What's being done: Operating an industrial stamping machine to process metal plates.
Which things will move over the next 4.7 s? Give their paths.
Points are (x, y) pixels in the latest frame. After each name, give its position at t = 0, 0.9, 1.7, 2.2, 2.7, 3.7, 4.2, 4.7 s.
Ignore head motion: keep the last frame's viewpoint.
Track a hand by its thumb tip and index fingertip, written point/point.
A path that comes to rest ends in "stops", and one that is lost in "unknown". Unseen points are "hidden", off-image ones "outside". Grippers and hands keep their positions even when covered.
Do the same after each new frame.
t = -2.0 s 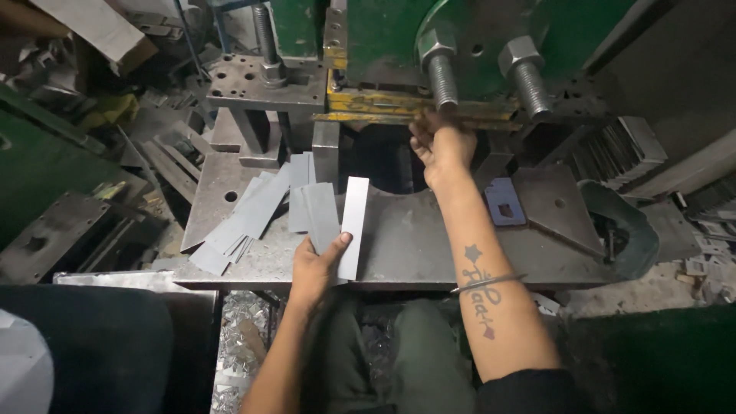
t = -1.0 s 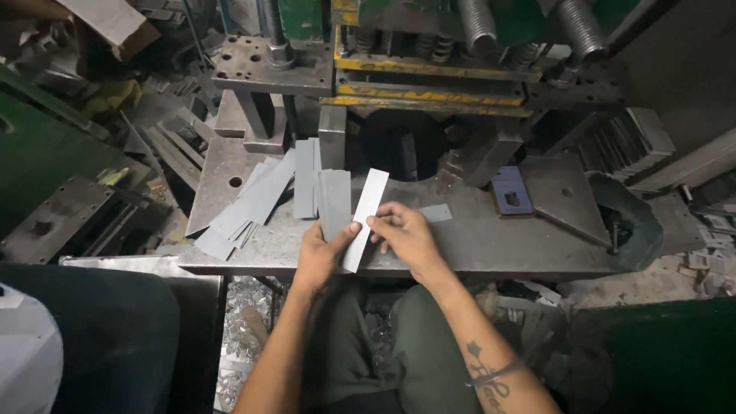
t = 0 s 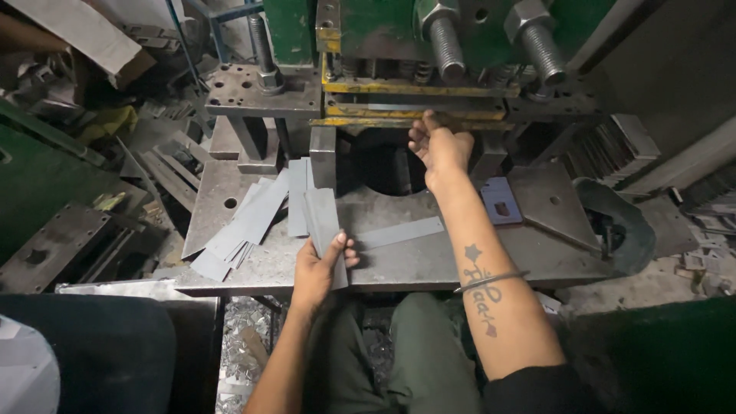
grey metal strip: (414, 108) hidden (403, 232) (403, 232) (403, 232) (403, 232) (403, 232) hidden
grey metal strip: hidden hidden (358, 236) (414, 119) (411, 112) (410, 175) (409, 207) (402, 228)
left hand: (340, 235)/(340, 234) (333, 236)/(340, 231) (350, 237)/(347, 241) (342, 234)/(347, 232) (340, 234)/(345, 231) (332, 234)/(340, 232) (332, 236)/(340, 228) (358, 247)/(352, 247)
right hand: (430, 114)/(428, 120) (432, 111)/(433, 111) (373, 235)/(375, 230) (436, 125)/(441, 127) (428, 112)/(430, 125) (433, 118)/(435, 120) (424, 210)/(419, 224) (368, 241)/(372, 236)

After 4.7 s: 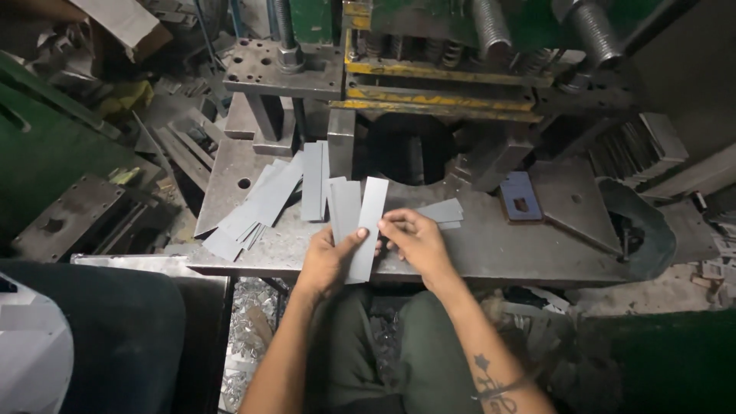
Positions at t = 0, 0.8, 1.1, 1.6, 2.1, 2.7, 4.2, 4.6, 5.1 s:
grey metal strip: (368, 229) (424, 92) (426, 89) (432, 90) (434, 112) (437, 141) (418, 205) stops
grey metal strip: hidden hidden hidden hidden hidden hidden (427, 87) (426, 88) (431, 141)
left hand: (369, 229)/(363, 229) (356, 225)/(357, 221) (356, 225)/(358, 220) (356, 225)/(358, 220) (354, 223)/(357, 218) (342, 220)/(352, 214) (356, 224)/(357, 217) stops
right hand: (380, 224)/(383, 219) (445, 108)/(444, 107) (437, 94)/(434, 107) (446, 93)/(450, 110) (445, 92)/(448, 106) (441, 149)/(446, 154) (439, 94)/(441, 105) (441, 93)/(446, 103) (447, 99)/(451, 105)

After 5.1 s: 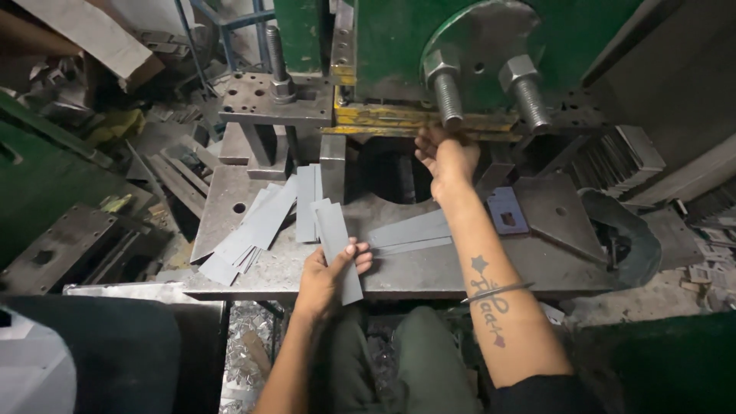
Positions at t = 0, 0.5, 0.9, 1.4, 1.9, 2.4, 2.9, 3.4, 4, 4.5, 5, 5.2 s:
grey metal strip: (420, 166) (428, 221) (428, 267) (423, 268) (423, 268) (423, 268) (423, 268) (423, 268) hidden hidden hidden hidden
grey metal strip: hidden hidden (360, 243) (416, 164) (417, 117) (417, 112) (414, 111) (425, 177) (438, 261) (424, 260) stops
grey metal strip: hidden hidden hidden hidden hidden hidden hidden hidden hidden (371, 253) (418, 122) (415, 120)
left hand: (352, 247)/(353, 239) (344, 253)/(349, 236) (361, 250)/(353, 246) (352, 247)/(352, 242) (353, 247)/(354, 242) (352, 246)/(354, 241) (349, 242)/(350, 238) (348, 244)/(351, 241) (337, 248)/(348, 236) (364, 257)/(358, 256) (345, 245)/(354, 245) (345, 245)/(354, 245)
right hand: (436, 125)/(439, 130) (442, 226)/(440, 229) (425, 259)/(424, 270) (433, 166)/(440, 176) (434, 131)/(449, 134) (429, 117)/(436, 127) (428, 116)/(438, 128) (437, 123)/(444, 122) (437, 266)/(443, 268) (374, 254)/(375, 250) (434, 126)/(437, 128) (429, 124)/(427, 134)

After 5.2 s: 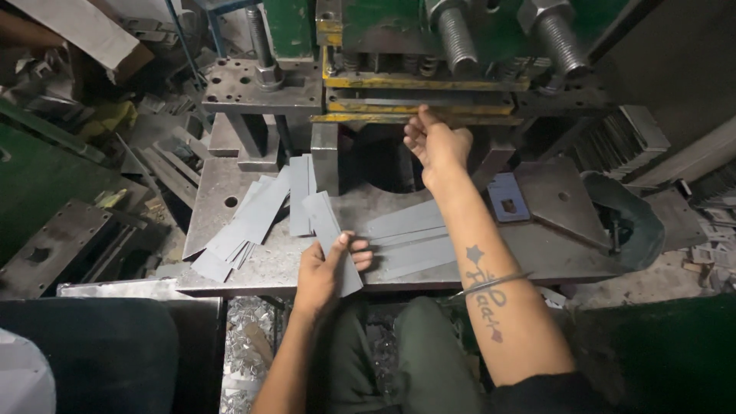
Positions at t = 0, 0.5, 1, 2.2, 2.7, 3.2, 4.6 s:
grey metal strip: (412, 102) (413, 101) hidden (421, 254) stops
grey metal strip: hidden hidden hidden (362, 248) (405, 192) (414, 105) (415, 112)
right hand: (426, 108)/(424, 118) (430, 103)/(432, 121) (439, 115)/(431, 117) (375, 242)/(377, 240) (411, 196)/(417, 194) (431, 116)/(429, 116) (434, 121)/(438, 123)

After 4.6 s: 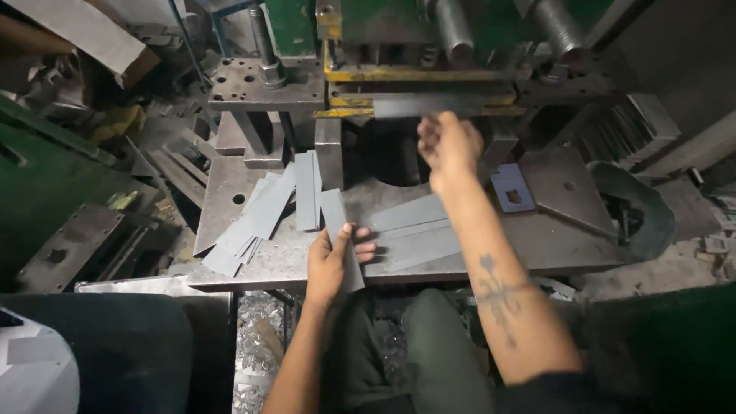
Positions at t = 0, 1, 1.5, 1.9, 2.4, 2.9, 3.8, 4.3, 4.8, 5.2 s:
grey metal strip: (422, 106) (426, 238) (426, 238) (426, 238) (426, 238) (426, 238) hidden hidden hidden hidden
grey metal strip: hidden (367, 237) (436, 176) (419, 98) (421, 97) (422, 143) (423, 239) stops
grey metal strip: hidden hidden (360, 234) (361, 236) (361, 235) (360, 235) (366, 230) (428, 154) (422, 99) (421, 99)
left hand: (343, 225)/(352, 226) (368, 234)/(359, 233) (353, 225)/(355, 229) (354, 229)/(354, 229) (358, 230)/(358, 231) (359, 230)/(357, 231) (364, 225)/(360, 234) (338, 221)/(359, 222) stops
right hand: (440, 118)/(444, 119) (370, 240)/(376, 236) (442, 180)/(442, 181) (435, 109)/(431, 107) (444, 102)/(440, 108) (443, 105)/(441, 106) (426, 236)/(424, 241) (431, 158)/(441, 166) (439, 101)/(438, 104) (439, 103)/(439, 113)

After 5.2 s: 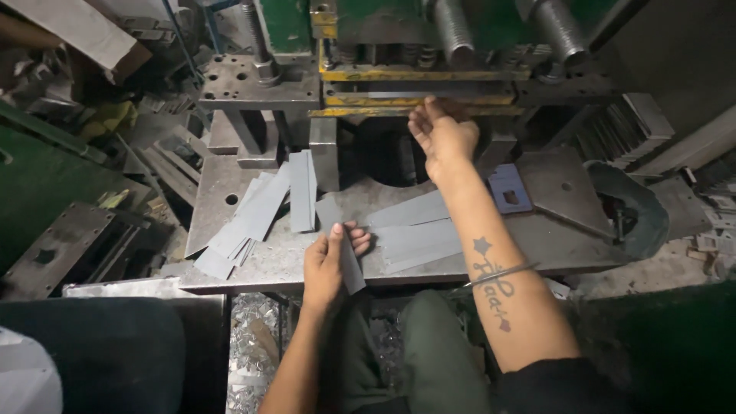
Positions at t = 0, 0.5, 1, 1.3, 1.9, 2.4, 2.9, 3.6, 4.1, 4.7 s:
grey metal strip: (412, 94) (412, 92) (414, 137) (416, 167) (419, 232) (419, 232) (419, 232) (419, 232) (419, 232) hidden
grey metal strip: (342, 244) (340, 245) (340, 246) (340, 244) (344, 244) (410, 154) (409, 96) (414, 95) (420, 161) (427, 242)
left hand: (332, 225)/(353, 223) (331, 225)/(352, 224) (331, 225)/(352, 224) (329, 224)/(350, 222) (327, 217)/(353, 222) (313, 222)/(346, 213) (327, 225)/(350, 218) (325, 224)/(347, 218) stops
right hand: (431, 98)/(432, 107) (433, 95)/(439, 105) (434, 99)/(440, 104) (432, 94)/(430, 96) (402, 247)/(402, 252) (408, 159)/(423, 156) (429, 103)/(423, 108) (436, 100)/(431, 105) (443, 99)/(440, 99) (425, 237)/(430, 239)

